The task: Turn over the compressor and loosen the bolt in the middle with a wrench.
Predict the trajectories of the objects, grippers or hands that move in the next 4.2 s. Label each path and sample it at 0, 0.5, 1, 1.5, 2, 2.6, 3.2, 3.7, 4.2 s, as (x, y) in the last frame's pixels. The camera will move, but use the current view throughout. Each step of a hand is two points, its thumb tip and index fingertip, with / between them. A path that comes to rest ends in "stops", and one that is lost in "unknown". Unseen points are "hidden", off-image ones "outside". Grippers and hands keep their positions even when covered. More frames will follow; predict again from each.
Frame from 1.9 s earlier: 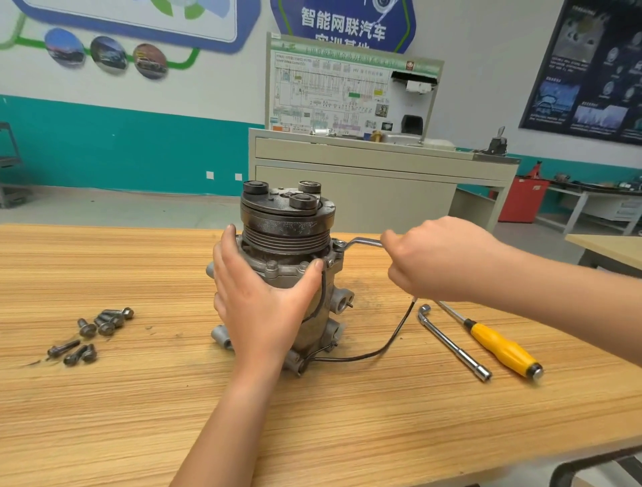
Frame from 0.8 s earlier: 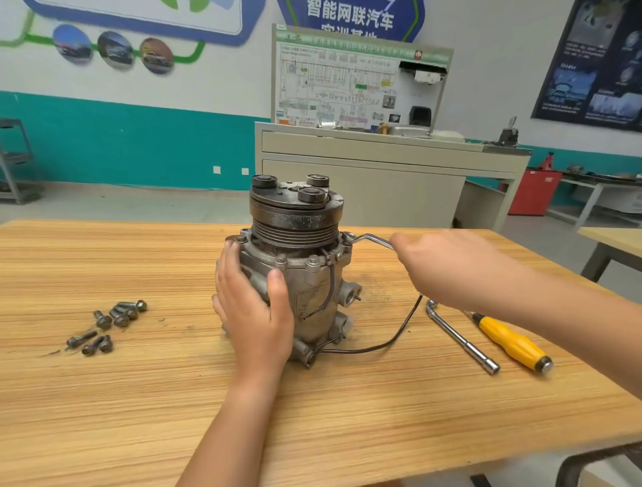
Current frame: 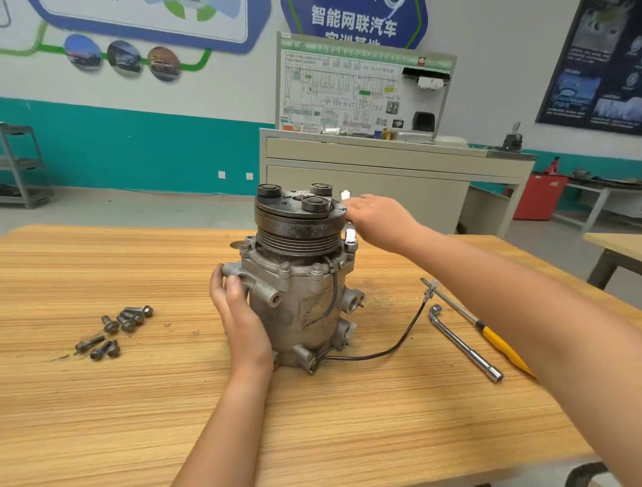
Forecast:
silver offset box wrench: (349, 219) (401, 255) (390, 246) (383, 240) (382, 243) (401, 243) (392, 235) (368, 215) (397, 250)
left hand: (229, 272)/(224, 259) (223, 278)/(224, 263) (226, 276)/(225, 265) (220, 275)/(223, 266) (217, 281)/(226, 274) (221, 282)/(226, 272) (249, 285)/(217, 269) (238, 285)/(218, 271) (219, 282)/(225, 276)
right hand: (354, 213)/(335, 206) (407, 255)/(400, 255) (431, 246)/(403, 233) (431, 233)/(399, 226) (424, 235)/(379, 214) (387, 247)/(376, 231) (410, 226)/(380, 214) (371, 206)/(368, 204) (410, 253)/(383, 231)

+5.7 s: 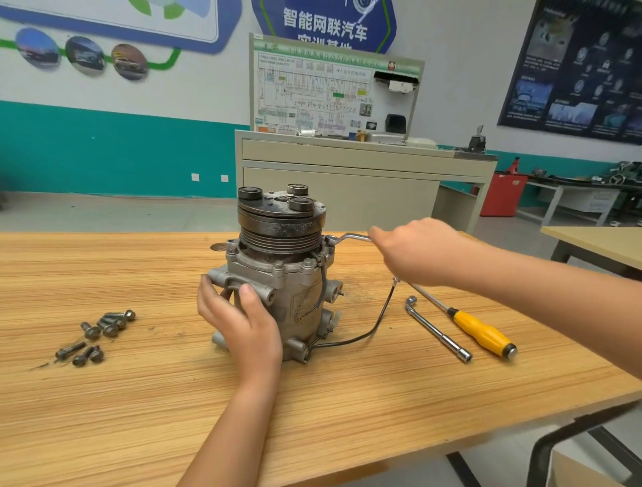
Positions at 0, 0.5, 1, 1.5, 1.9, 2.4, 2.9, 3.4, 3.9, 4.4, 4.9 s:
silver offset box wrench: (370, 239) (337, 217) (374, 250) (378, 250) (357, 243) (364, 225) (380, 194) (360, 242) (367, 234) (372, 192) (361, 262)
left hand: (242, 285)/(205, 280) (239, 288)/(202, 272) (240, 286)/(203, 274) (240, 285)/(204, 272) (241, 285)/(204, 273) (242, 287)/(205, 273) (235, 286)/(201, 271) (234, 286)/(201, 270) (234, 286)/(202, 271) (235, 281)/(198, 265) (223, 298)/(204, 276)
right hand: (387, 240)/(372, 231) (344, 211)/(331, 204) (395, 256)/(365, 233) (391, 252)/(368, 236) (392, 248)/(357, 214) (385, 224)/(361, 206) (373, 203)/(372, 196) (386, 246)/(376, 249) (379, 233)/(376, 229) (372, 205)/(373, 200) (377, 266)/(359, 254)

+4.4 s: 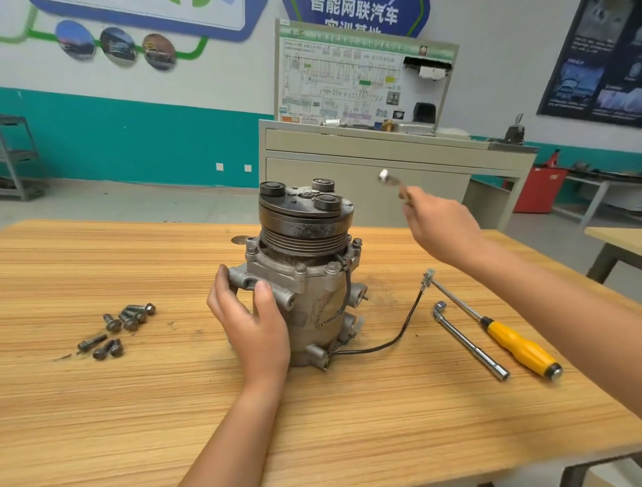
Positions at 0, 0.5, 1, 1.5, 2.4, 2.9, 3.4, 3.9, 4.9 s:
silver offset box wrench: (404, 189) (392, 267) (377, 269) (371, 261) (381, 240) (413, 228) (392, 260) (379, 268) (411, 208)
left hand: (255, 282)/(218, 262) (242, 301)/(223, 275) (250, 302)/(223, 274) (271, 282)/(226, 245) (331, 261)/(267, 203) (327, 259)/(259, 205) stops
right hand: (404, 203)/(405, 198) (411, 273)/(390, 258) (422, 292)/(383, 242) (417, 277)/(375, 244) (407, 238)/(379, 223) (421, 247)/(401, 209) (441, 270)/(395, 230) (415, 282)/(378, 232) (408, 221)/(401, 199)

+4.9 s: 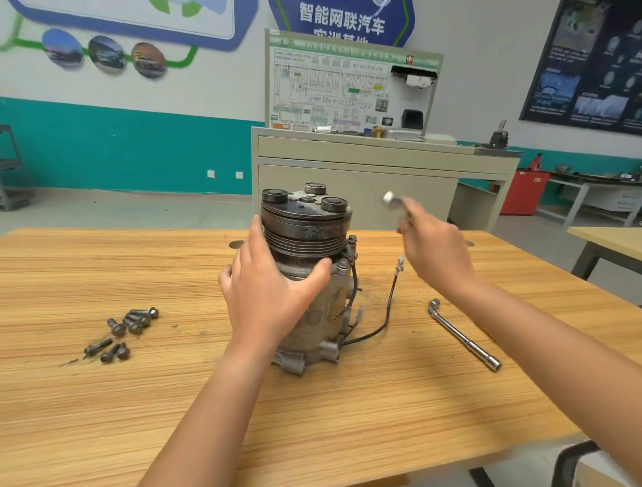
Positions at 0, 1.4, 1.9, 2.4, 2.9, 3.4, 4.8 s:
silver offset box wrench: (405, 210) (388, 231) (387, 184) (382, 238) (383, 227) (404, 175) (359, 219)
right hand: (403, 222)/(396, 201) (402, 227)/(401, 229) (384, 190)/(375, 175) (408, 240)/(393, 241) (398, 220)/(395, 222) (412, 191)/(404, 168) (374, 212)/(357, 211)

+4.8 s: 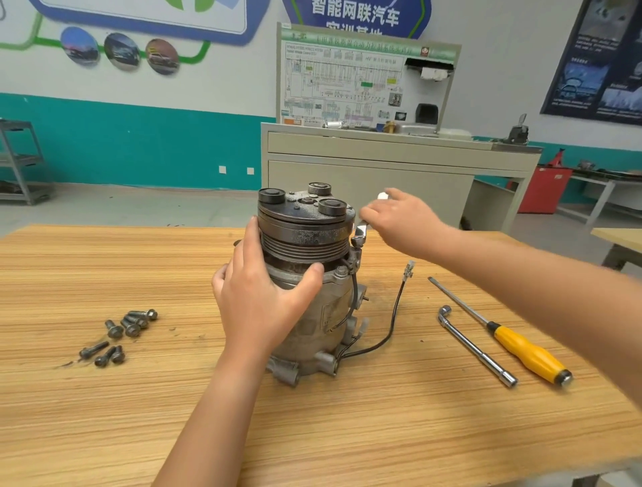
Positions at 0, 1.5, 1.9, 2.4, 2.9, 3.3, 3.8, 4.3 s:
silver offset box wrench: (366, 220) (386, 240) (365, 221) (405, 223) (379, 240) (388, 236) (371, 216) (410, 241)
right hand: (382, 213)/(363, 211) (411, 248)/(403, 247) (385, 222)/(373, 217) (426, 231)/(404, 214) (411, 254)/(396, 249) (418, 236)/(401, 234) (388, 223)/(372, 204) (406, 236)/(400, 229)

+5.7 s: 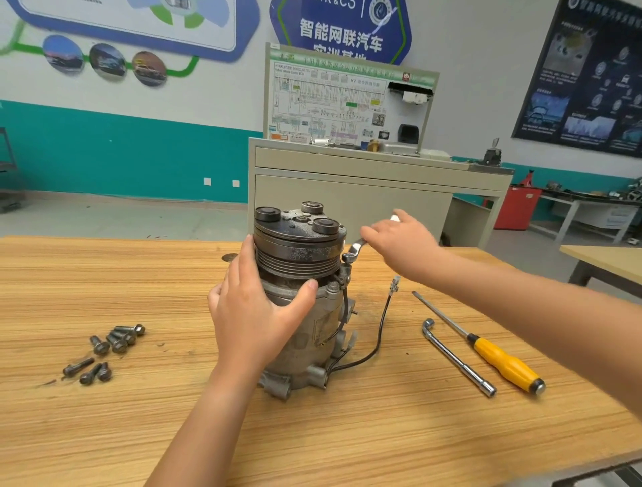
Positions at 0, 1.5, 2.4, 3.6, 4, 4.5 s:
silver offset box wrench: (364, 241) (378, 256) (359, 241) (375, 255) stops
right hand: (384, 238)/(366, 231) (406, 255)/(384, 243) (379, 236)/(360, 232) (403, 266)/(385, 253) (399, 259)/(376, 243) (406, 258)/(381, 245)

